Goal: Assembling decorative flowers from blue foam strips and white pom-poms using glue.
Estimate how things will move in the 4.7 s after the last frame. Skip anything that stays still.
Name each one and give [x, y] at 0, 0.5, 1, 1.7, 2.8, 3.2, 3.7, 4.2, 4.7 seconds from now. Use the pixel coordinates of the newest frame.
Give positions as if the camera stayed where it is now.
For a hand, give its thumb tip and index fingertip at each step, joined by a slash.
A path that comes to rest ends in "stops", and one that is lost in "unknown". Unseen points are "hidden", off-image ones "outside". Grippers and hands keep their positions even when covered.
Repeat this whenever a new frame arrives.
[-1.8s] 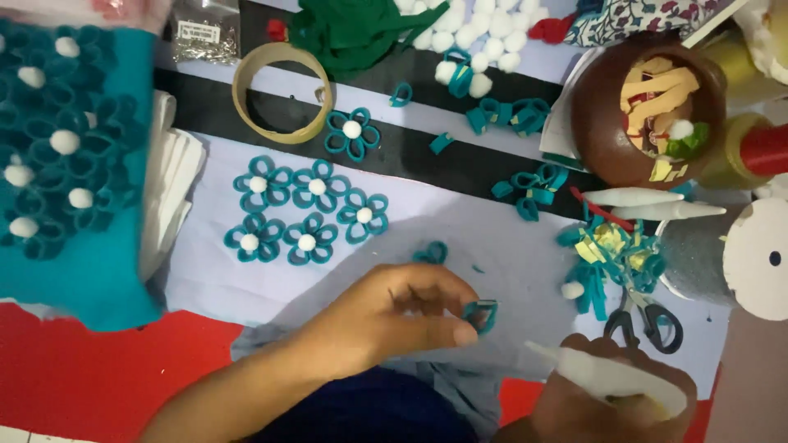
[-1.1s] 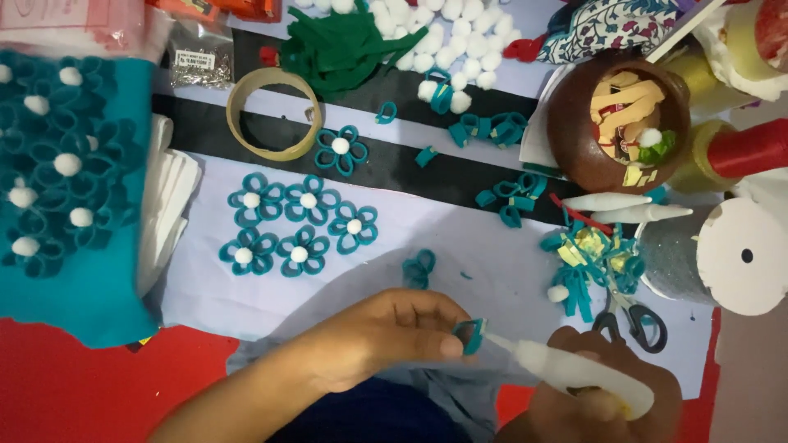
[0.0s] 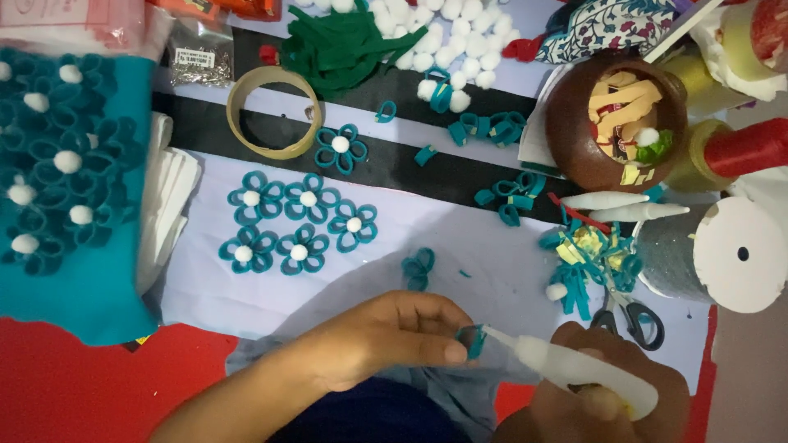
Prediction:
small white glue bottle: [581, 373] [579, 385] [551, 338] [527, 299] [518, 306] stops
teal foam petal loop: [472, 341] [470, 340] [437, 298] [443, 329] [454, 360] [448, 364] [464, 348] [443, 334] [432, 320]
partly assembled teal foam flower: [417, 268] [417, 268] [417, 268] [417, 268] [417, 268] [417, 268] [417, 268] [417, 270] [387, 257]
left hand: [453, 351]/[473, 340] [452, 352]/[472, 344] [424, 309]/[426, 283] [438, 350]/[450, 333] [457, 384]/[461, 364] [448, 385]/[451, 370] [413, 381]/[422, 325] [417, 313]/[423, 263] [388, 330]/[395, 283]
right hand: [601, 387]/[584, 365] [573, 349]/[569, 369] [550, 350]/[521, 337] [503, 302]/[528, 308] [469, 385]/[470, 350] [457, 387]/[462, 358] [475, 369]/[481, 343] [460, 345]/[466, 330] [444, 330]/[450, 317]

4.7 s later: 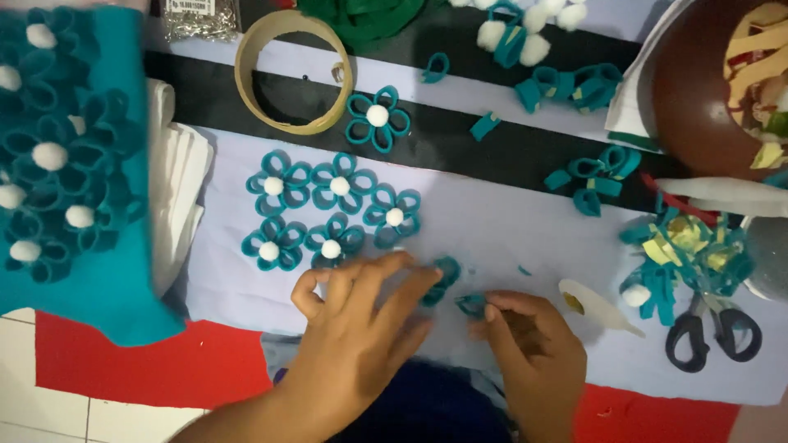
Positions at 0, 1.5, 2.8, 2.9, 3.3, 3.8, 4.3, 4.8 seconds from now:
teal foam petal loop: [473, 305] [476, 308] [460, 290] [459, 290] hidden hidden hidden hidden
partly assembled teal foam flower: [440, 281] [418, 277] [417, 267] [415, 267] [419, 268] [404, 256] [418, 265] [405, 264]
left hand: [426, 329]/[435, 277] [427, 324]/[433, 314] [425, 317]/[418, 279] [425, 315]/[420, 274] [417, 303]/[421, 269] [415, 304]/[420, 271] [413, 296]/[426, 273] [412, 293]/[430, 271]
right hand: [488, 319]/[495, 303] [492, 312]/[502, 301] [463, 315]/[480, 288] [463, 315]/[477, 287] [462, 308]/[471, 282] [459, 307]/[480, 271] [459, 303]/[474, 286] [460, 310]/[478, 290]

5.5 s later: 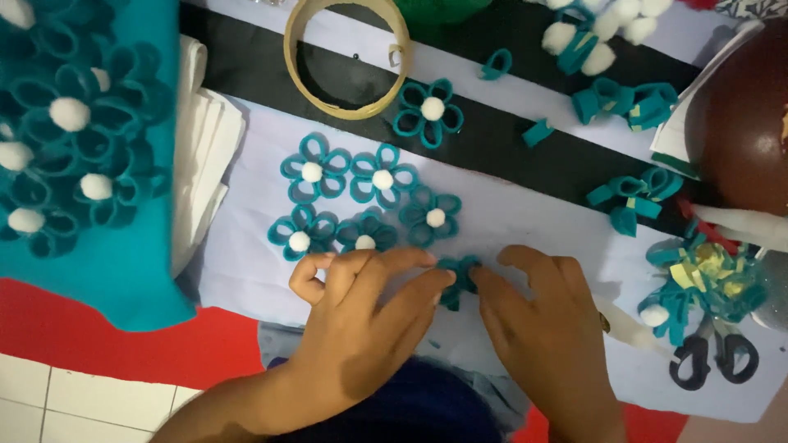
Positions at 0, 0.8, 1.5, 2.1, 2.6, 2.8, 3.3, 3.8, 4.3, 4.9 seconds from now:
partly assembled teal foam flower: [458, 279] [461, 277] [474, 280] [476, 279] [477, 278] [476, 278] [477, 285] [476, 293] [502, 334] [544, 360]
left hand: [433, 301]/[448, 277] [432, 302]/[446, 280] [446, 288]/[469, 257] [458, 289]/[471, 263] [459, 285]/[471, 263] [459, 286]/[469, 265] [459, 293]/[470, 270] [459, 299]/[470, 280] [484, 343]/[502, 322] [529, 363]/[547, 350]
right hand: [483, 300]/[474, 279] [484, 299]/[485, 276] [482, 324]/[477, 296] [470, 306]/[478, 288] [470, 305]/[477, 286] [473, 305]/[480, 292] [473, 311]/[483, 285] [468, 314]/[480, 296] [484, 343]/[497, 327] [516, 364]/[529, 348]

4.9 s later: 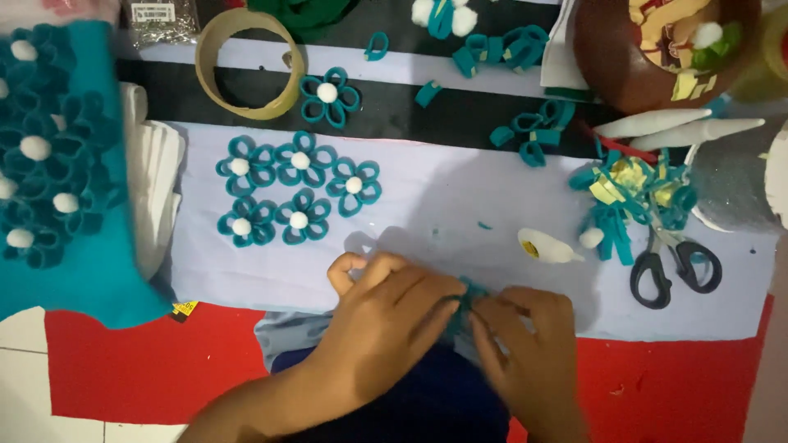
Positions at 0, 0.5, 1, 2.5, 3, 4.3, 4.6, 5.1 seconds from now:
small white glue bottle: [547, 247] [547, 247] [547, 247] [547, 247] [547, 247] [547, 247] [547, 247] [503, 282]
partly assembled teal foam flower: [464, 305] [526, 342] [501, 313] [449, 263] [456, 272] stops
teal foam petal loop: [502, 137] [502, 137] [502, 137] [502, 137] [502, 137] [545, 200] [506, 290] [505, 265]
left hand: [449, 309]/[460, 293] [429, 378]/[447, 385] [465, 371]/[483, 359] [436, 305]/[435, 249] [446, 315]/[431, 245] [429, 294]/[423, 265] [448, 329]/[446, 301] [426, 295]/[433, 272]

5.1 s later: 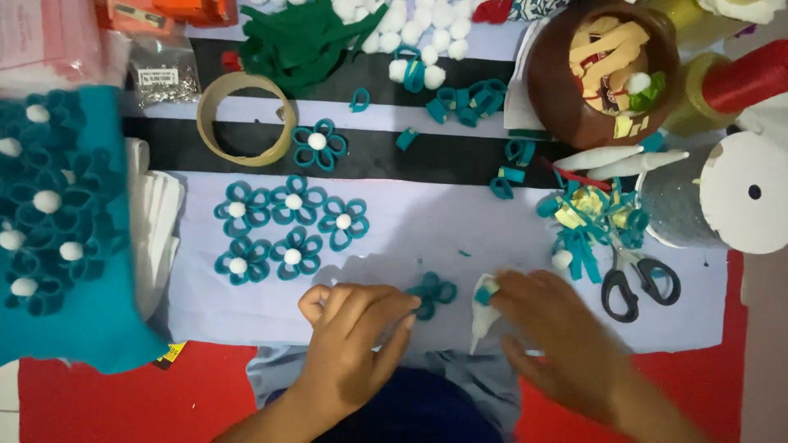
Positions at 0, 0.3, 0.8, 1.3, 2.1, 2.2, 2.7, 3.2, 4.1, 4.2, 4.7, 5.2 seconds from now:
small white glue bottle: [484, 310] [446, 314] [488, 288] [422, 215] [425, 225] stops
partly assembled teal foam flower: [431, 295] [431, 295] [431, 295] [431, 295] [431, 295] [431, 295] [431, 295] [431, 295] [431, 292] [430, 292] [424, 287] [419, 284]
teal foam petal loop: [485, 294] [459, 297] [506, 256] [503, 276] [486, 324] [477, 324] [437, 316] [446, 338] [449, 319] [448, 317] hidden hidden
left hand: [411, 324]/[415, 302] [403, 326]/[408, 304] [457, 322]/[455, 270] [427, 234]/[423, 203] [428, 285]/[428, 238] [453, 335]/[454, 299] [424, 331]/[424, 312] [433, 341]/[434, 328] [426, 336]/[420, 295] [426, 335]/[419, 304] [418, 332]/[422, 315] [419, 332]/[422, 319]
right hand: [506, 345]/[493, 296] [476, 333]/[463, 302] [491, 317]/[506, 259] [536, 306]/[509, 274] [490, 349]/[495, 331] [482, 354]/[485, 330] [544, 341]/[504, 322] [515, 358]/[529, 372] [452, 340]/[453, 322] [451, 338]/[451, 320] [442, 349]/[444, 312] [451, 350]/[458, 320]

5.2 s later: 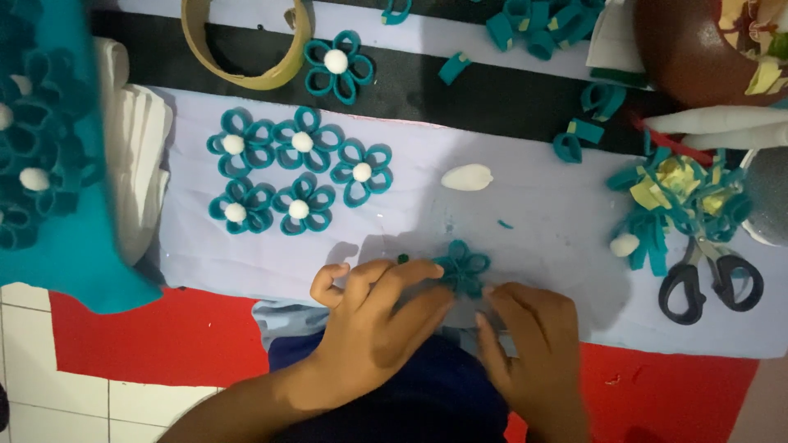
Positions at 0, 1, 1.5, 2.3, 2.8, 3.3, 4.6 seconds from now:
small white glue bottle: [467, 177] [467, 177] [467, 177] [467, 177] [467, 177] [525, 211] hidden
partly assembled teal foam flower: [462, 268] [453, 269] [437, 272] [431, 289] [427, 291] [427, 291] [469, 279]
left hand: [444, 309]/[450, 295] [440, 310]/[446, 296] [433, 311]/[443, 297] [436, 325]/[440, 313] [432, 322]/[434, 311] [420, 323]/[418, 311] [455, 324]/[470, 314]
right hand: [475, 324]/[489, 294] [476, 308]/[485, 283] [468, 293]/[469, 277] [482, 334]/[498, 312] [488, 241]/[521, 187] [500, 235]/[520, 199] unknown

